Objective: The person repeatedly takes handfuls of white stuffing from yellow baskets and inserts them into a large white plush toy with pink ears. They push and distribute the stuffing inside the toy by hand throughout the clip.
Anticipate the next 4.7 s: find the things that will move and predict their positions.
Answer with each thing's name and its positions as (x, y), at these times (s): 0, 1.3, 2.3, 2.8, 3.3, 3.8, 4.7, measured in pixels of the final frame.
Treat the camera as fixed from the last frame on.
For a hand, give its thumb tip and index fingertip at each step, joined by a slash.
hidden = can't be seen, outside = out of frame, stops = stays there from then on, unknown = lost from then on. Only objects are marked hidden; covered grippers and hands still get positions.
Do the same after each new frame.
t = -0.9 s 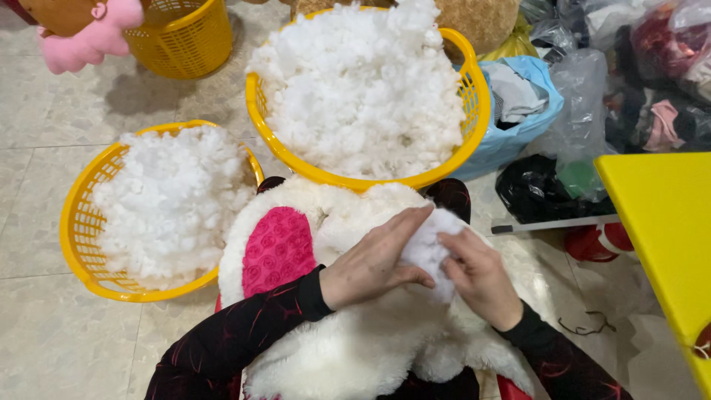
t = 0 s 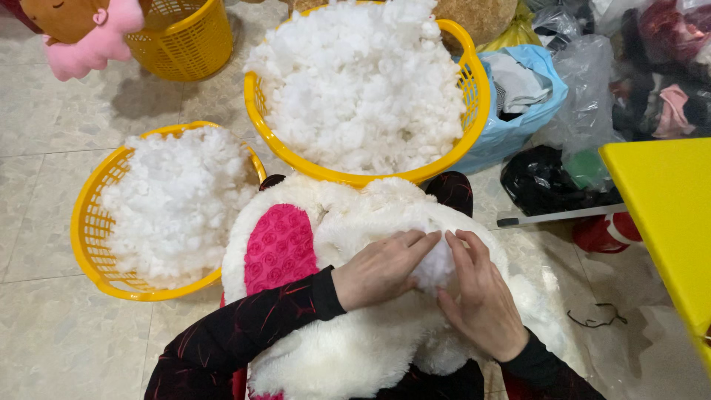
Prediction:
white plush toy with pink ears: (355, 298) (359, 300) (361, 302) (361, 303) (365, 304) (365, 312) (379, 305)
handful of white stuffing: (434, 263) (428, 259) (429, 262) (434, 259) (444, 265) (453, 281) (475, 277)
left hand: (418, 287)/(439, 233) (392, 252)/(413, 236) (400, 243)/(401, 238) (400, 259)/(413, 248) (417, 298)/(430, 254) (424, 301)/(408, 297) (438, 276)/(460, 258)
right hand: (441, 296)/(450, 232) (462, 263)/(455, 250) (469, 263)/(463, 249) (472, 267)/(465, 251) (443, 322)/(442, 277) (453, 338)/(500, 331) (531, 255)/(534, 257)

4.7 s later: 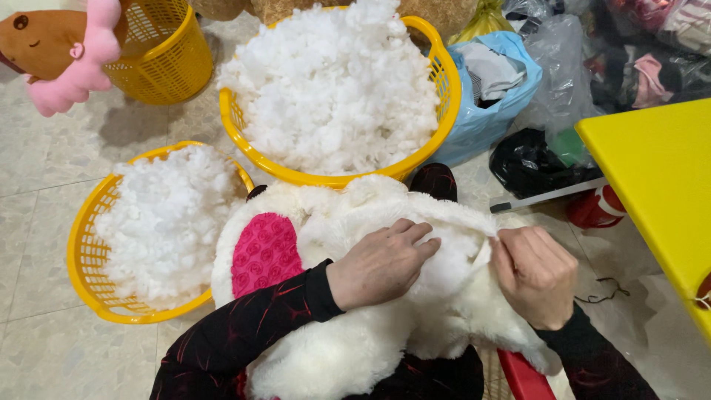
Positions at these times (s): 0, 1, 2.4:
white plush toy with pink ears: (355, 300) (389, 293) (377, 299)
handful of white stuffing: (447, 262) (439, 246) (426, 254)
left hand: (410, 265)/(431, 245) (489, 281)/(492, 274) (386, 248)/(373, 223)
right hand: (497, 235)/(502, 235) (488, 231)/(489, 229) (443, 271)/(433, 245)

